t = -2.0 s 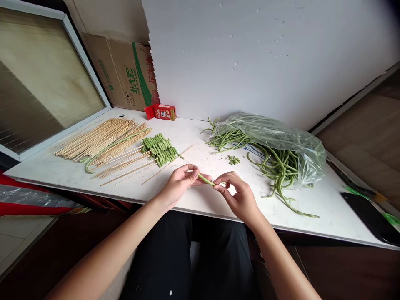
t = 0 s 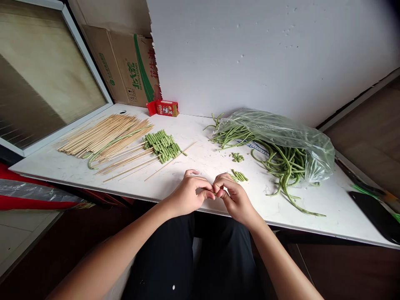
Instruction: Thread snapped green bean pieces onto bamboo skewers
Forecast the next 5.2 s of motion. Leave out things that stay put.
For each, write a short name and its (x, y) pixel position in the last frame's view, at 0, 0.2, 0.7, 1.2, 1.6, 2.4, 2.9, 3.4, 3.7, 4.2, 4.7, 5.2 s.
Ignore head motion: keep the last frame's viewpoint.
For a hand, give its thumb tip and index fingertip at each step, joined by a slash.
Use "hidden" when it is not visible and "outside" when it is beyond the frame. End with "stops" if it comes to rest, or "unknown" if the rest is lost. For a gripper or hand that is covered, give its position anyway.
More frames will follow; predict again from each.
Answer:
green bean piece: (216, 193) (215, 189) (208, 181) (214, 174) (215, 182) (217, 186) (216, 185) (214, 183) (216, 185) (214, 179) hidden hidden
left hand: (212, 192)/(214, 199) (215, 190)/(213, 192) (212, 183)/(212, 180) (213, 178)/(211, 178) (214, 184)/(214, 182) (212, 185)/(211, 190) (212, 184)/(211, 189) (211, 185)/(211, 192) (211, 189)/(212, 196) (213, 181)/(213, 183) (203, 176)/(208, 183) (202, 180)/(208, 187)
right hand: (215, 189)/(216, 196) (220, 184)/(218, 191) (216, 185)/(215, 182) (215, 182)/(212, 181) (217, 183)/(216, 181) (216, 187)/(213, 187) (218, 184)/(212, 185) (223, 184)/(213, 188) (221, 186)/(215, 192) (216, 179)/(215, 179) (215, 180)/(209, 178) (219, 180)/(211, 182)

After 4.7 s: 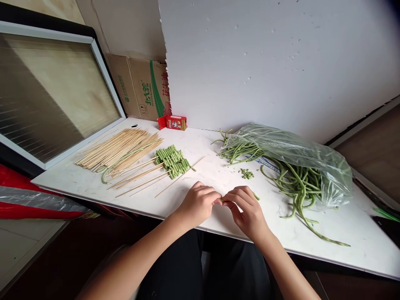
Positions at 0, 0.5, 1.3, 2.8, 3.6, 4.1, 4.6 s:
bamboo skewer: (180, 176) (180, 176) (180, 176) (180, 176) (180, 176) (180, 176) (190, 172)
green bean piece: hidden hidden (222, 203) (224, 198) (230, 191) (237, 188) (245, 181)
left hand: (214, 196)/(219, 204) (212, 200)/(218, 207) (206, 199)/(214, 206) (224, 198)/(224, 198) (175, 183)/(174, 186) (175, 182)/(175, 186) (172, 182)/(175, 184)
right hand: (227, 201)/(221, 199) (230, 201)/(222, 203) (228, 200)/(226, 206) (228, 198)/(225, 198) (232, 195)/(230, 193) (238, 190)/(238, 188) (249, 184)/(245, 186)

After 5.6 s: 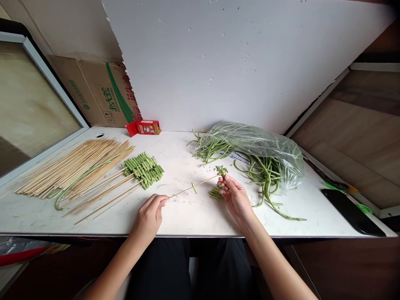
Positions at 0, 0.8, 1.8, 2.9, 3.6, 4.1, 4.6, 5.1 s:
bamboo skewer: (186, 189) (187, 190) (185, 193) (191, 196) (185, 189) (186, 190) (190, 190) (189, 192)
green bean piece: (223, 175) (223, 176) (220, 179) (200, 193) (196, 184) (196, 185) (199, 188) (199, 188)
green bean piece: hidden hidden hidden hidden (229, 190) (229, 190) (230, 174) (225, 176)
left hand: (159, 201)/(168, 200) (160, 202)/(169, 200) (154, 207)/(168, 203) (158, 208)/(172, 205) (163, 201)/(170, 201) stops
right hand: (226, 176)/(222, 176) (226, 176)/(222, 176) (223, 178)/(222, 178) (199, 193)/(201, 196) (230, 187)/(231, 188) (230, 189)/(229, 188) (230, 176)/(227, 175) (227, 177)/(223, 178)

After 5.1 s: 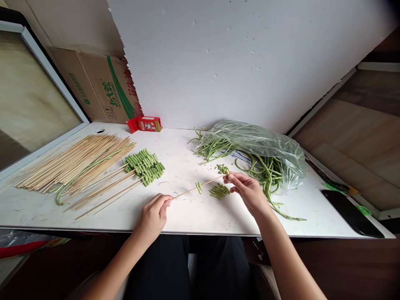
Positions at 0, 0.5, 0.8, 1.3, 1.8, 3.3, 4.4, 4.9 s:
green bean piece: (227, 175) (227, 177) (226, 177) (224, 178) (223, 177) (202, 184) (204, 183) (206, 183)
green bean piece: hidden hidden hidden hidden hidden (226, 190) (230, 176) (231, 175)

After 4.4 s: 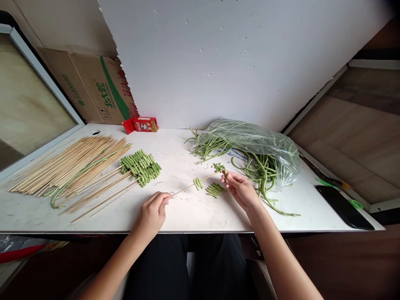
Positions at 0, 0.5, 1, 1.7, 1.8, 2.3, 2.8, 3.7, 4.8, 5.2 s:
green bean piece: (225, 174) (226, 174) (226, 174) (223, 174) (222, 175) (221, 175) (219, 176) (210, 182) (201, 179) (202, 180)
right hand: (227, 175)/(223, 174) (228, 173)/(224, 174) (227, 173)/(223, 173) (225, 175)/(222, 173) (225, 175)/(222, 173) (225, 174)/(222, 173) (224, 174)/(221, 175) (214, 178)/(212, 179) (222, 186)/(221, 184) (223, 189)/(222, 188)

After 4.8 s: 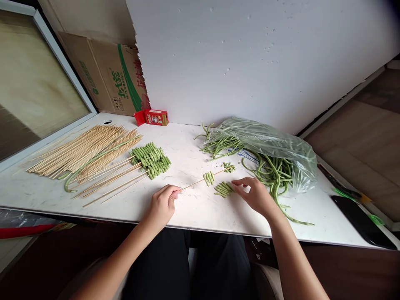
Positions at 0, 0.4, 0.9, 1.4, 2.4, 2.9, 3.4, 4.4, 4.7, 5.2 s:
green bean piece: (230, 187) (231, 189) (239, 171) (238, 171) (235, 176) (234, 173) (233, 170) (214, 175) stops
left hand: (173, 191)/(180, 192) (174, 192)/(181, 193) (175, 192)/(181, 193) (175, 193)/(182, 194) (169, 198)/(181, 196) (173, 194)/(181, 195) (170, 197)/(180, 196) (171, 193)/(180, 194) stops
right hand: (232, 186)/(231, 184) (233, 189)/(232, 189) (240, 177)/(238, 173) (240, 174)/(235, 171) (237, 176)/(232, 175) (237, 173)/(234, 173) (234, 173)/(230, 173) (225, 177)/(222, 177) (228, 183)/(227, 182) (226, 188)/(226, 187)

